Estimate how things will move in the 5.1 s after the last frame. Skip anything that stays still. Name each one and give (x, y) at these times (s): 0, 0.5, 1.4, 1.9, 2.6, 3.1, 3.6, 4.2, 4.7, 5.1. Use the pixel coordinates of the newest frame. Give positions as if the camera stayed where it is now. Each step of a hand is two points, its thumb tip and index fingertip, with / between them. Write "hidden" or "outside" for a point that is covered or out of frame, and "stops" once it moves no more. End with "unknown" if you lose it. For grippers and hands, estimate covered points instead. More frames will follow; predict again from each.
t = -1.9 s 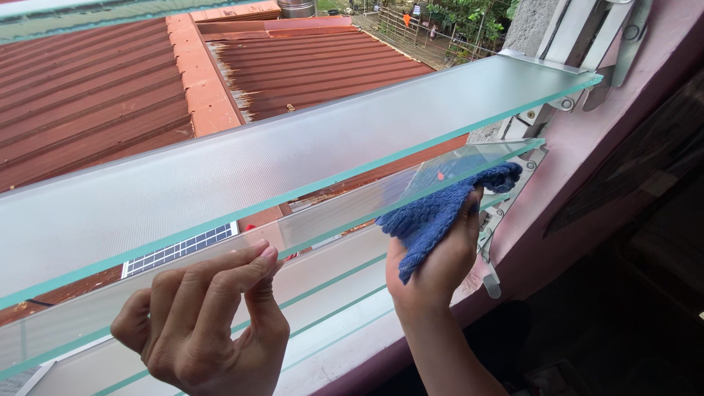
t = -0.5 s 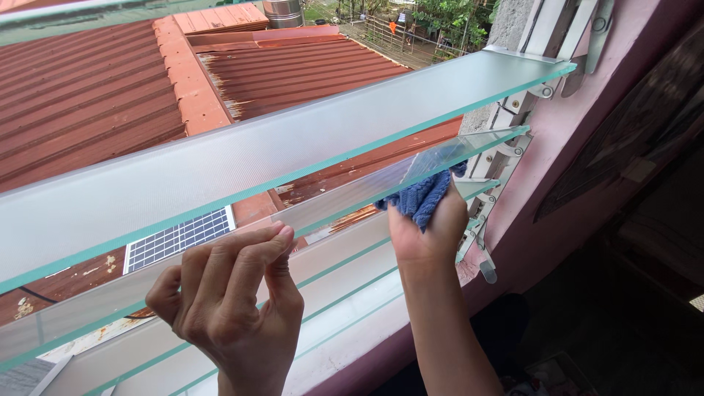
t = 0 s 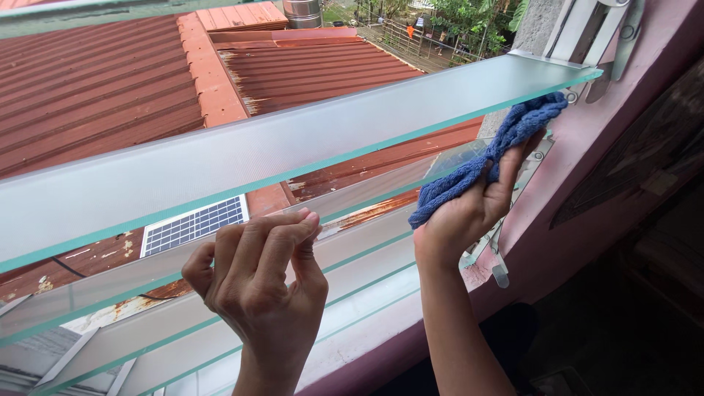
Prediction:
blue knitted cloth: (489, 157) (368, 219) (227, 279) (220, 295) (411, 247) (593, 168) (534, 143) (438, 76) (419, 179) (494, 129)
left hand: (302, 219)/(309, 221) (294, 248)/(294, 224) (120, 313)/(120, 285) (123, 313)/(111, 291) (109, 308)/(99, 290) (251, 247)/(247, 225) (297, 232)/(290, 220) (222, 249)/(214, 234) (240, 240)/(221, 252) (233, 241)/(212, 255)
right hand: (475, 162)/(518, 126) (389, 192)/(372, 174) (236, 242)/(200, 249) (190, 248)/(148, 264) (448, 235)/(420, 224) (590, 171)/(590, 135) (494, 64)/(497, 66) (449, 75)/(448, 72) (293, 132)/(329, 140) (454, 91)/(440, 81)

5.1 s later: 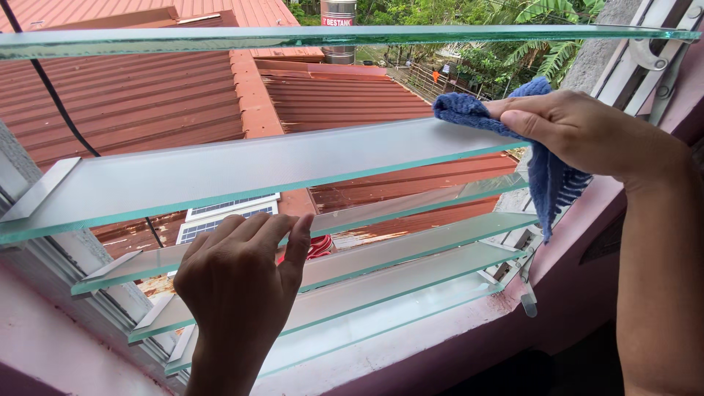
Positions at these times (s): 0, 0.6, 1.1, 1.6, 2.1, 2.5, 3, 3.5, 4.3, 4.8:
blue knitted cloth: (539, 154) (568, 153) (539, 165) (532, 159) (533, 187) (481, 182) (411, 183) (302, 216) (255, 267) (379, 241)
left hand: (308, 219)/(286, 230) (306, 221)/(285, 231) (307, 219)/(285, 227) (312, 219)/(290, 229) (305, 211)/(282, 227) (300, 208)/(280, 226) (198, 247)/(193, 227) (109, 269)/(110, 223) (128, 250)/(142, 184) (115, 253)/(96, 195)
right hand: (507, 117)/(491, 110) (546, 102)/(533, 98) (477, 106)/(468, 107) (465, 109)/(462, 112) (456, 121)/(467, 140) (395, 122)/(419, 149) (335, 141)/(351, 166) (203, 191)/(234, 205) (17, 215)/(90, 213) (278, 166)/(340, 190)

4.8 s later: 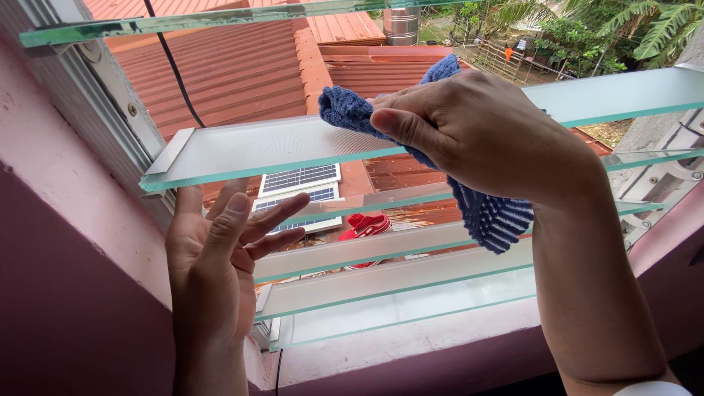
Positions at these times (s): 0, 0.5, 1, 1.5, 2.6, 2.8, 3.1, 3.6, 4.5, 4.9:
blue knitted cloth: (468, 196) (618, 132) (636, 119) (580, 187) (635, 204) (564, 208) (478, 270) (497, 289) (330, 284) (317, 338)
left hand: (239, 194)/(214, 151) (260, 198)/(213, 153) (434, 253)/(429, 198) (446, 264)/(459, 239) (440, 267)/(451, 245) (434, 265)/(447, 245) (436, 268)/(448, 248) (439, 267)/(451, 244) (340, 350)/(339, 329) (301, 345)/(317, 333)
right hand: (376, 120)/(425, 149) (557, 63)/(562, 95) (626, 69)/(610, 79) (574, 203)/(566, 192) (616, 211)/(609, 202) (553, 235)/(530, 220) (493, 280)/(473, 261) (472, 252)/(477, 252) (320, 300)/(326, 278) (317, 378)/(298, 367)

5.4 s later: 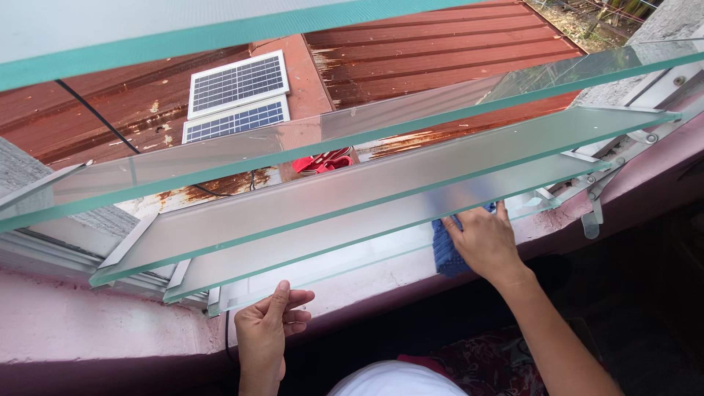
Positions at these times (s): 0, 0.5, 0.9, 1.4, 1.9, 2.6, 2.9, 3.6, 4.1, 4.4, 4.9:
blue knitted cloth: (449, 242) (443, 243) (443, 241) (452, 237) (454, 232) (391, 252) (335, 249) (296, 265) (257, 275) (294, 280) (466, 224)
left hand: (283, 282)/(302, 296) (286, 283)/(305, 295) (283, 281)/(303, 292) (283, 280)/(295, 273) (278, 281)/(302, 281) (280, 283)/(307, 282) (282, 279)/(310, 281) (279, 299)/(298, 300) (283, 307)/(300, 309) (303, 305)/(316, 302) (407, 264)/(405, 238)
right hand: (442, 214)/(450, 211) (438, 214)/(446, 206) (435, 218)/(442, 223) (449, 218)/(453, 220) (447, 217)/(452, 220) (384, 255)/(378, 243) (329, 255)/(329, 242) (287, 260)/(282, 248) (269, 296)/(263, 275) (313, 290)/(294, 280) (460, 218)/(460, 216)

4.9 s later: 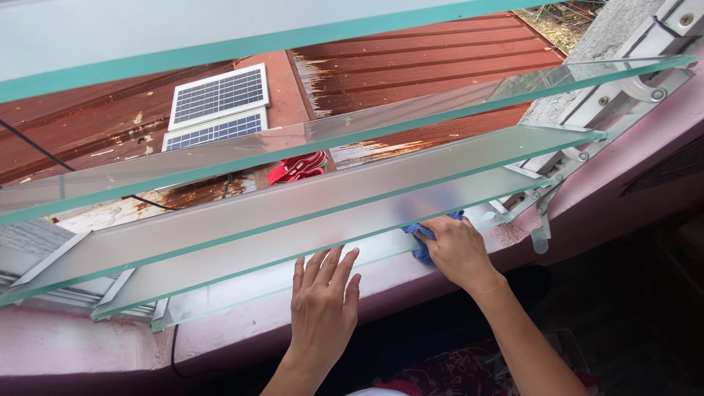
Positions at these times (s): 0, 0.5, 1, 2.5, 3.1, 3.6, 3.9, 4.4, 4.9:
blue knitted cloth: (422, 236) (452, 233) (444, 233) (491, 221) (408, 247) (401, 249) (394, 249) (419, 263) (419, 237)
left hand: (356, 277)/(354, 252) (372, 266)/(373, 250) (375, 266)/(375, 252) (375, 263)/(374, 254) (370, 267)/(373, 261) (376, 262)/(376, 257) (376, 261)/(373, 255) (387, 271)/(367, 246) (399, 240)/(385, 236)
right hand: (416, 231)/(418, 228) (450, 231)/(447, 224) (447, 240)/(438, 225) (430, 224)/(441, 217) (411, 245)/(401, 229) (398, 235)/(397, 230) (398, 245)/(390, 236) (423, 236)/(413, 229) (423, 269)/(414, 255)

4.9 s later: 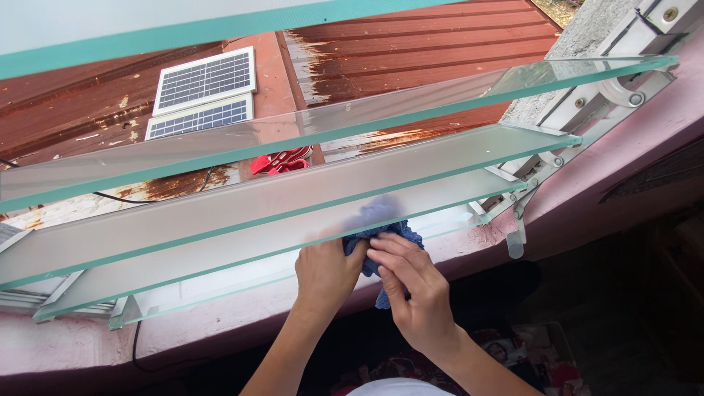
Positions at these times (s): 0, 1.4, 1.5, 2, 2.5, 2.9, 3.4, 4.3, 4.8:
blue knitted cloth: (383, 233) (460, 219) (462, 220) (312, 253) (207, 282) (213, 276) (219, 275) (168, 286) (154, 283)
left hand: (364, 234)/(351, 230) (338, 262)/(327, 262) (340, 261)/(329, 261) (226, 311)/(244, 306) (164, 302)/(195, 291) (171, 294)/(196, 288) (176, 294)/(198, 288) (183, 292)/(202, 282) (180, 289)/(207, 282)
right hand: (381, 267)/(373, 253) (418, 219)/(430, 222) (422, 215)/(432, 213) (249, 291)/(248, 257) (188, 311)/(167, 287) (194, 309)/(152, 298) (193, 311)/(155, 291) (131, 306)/(117, 289) (155, 298)/(116, 304)

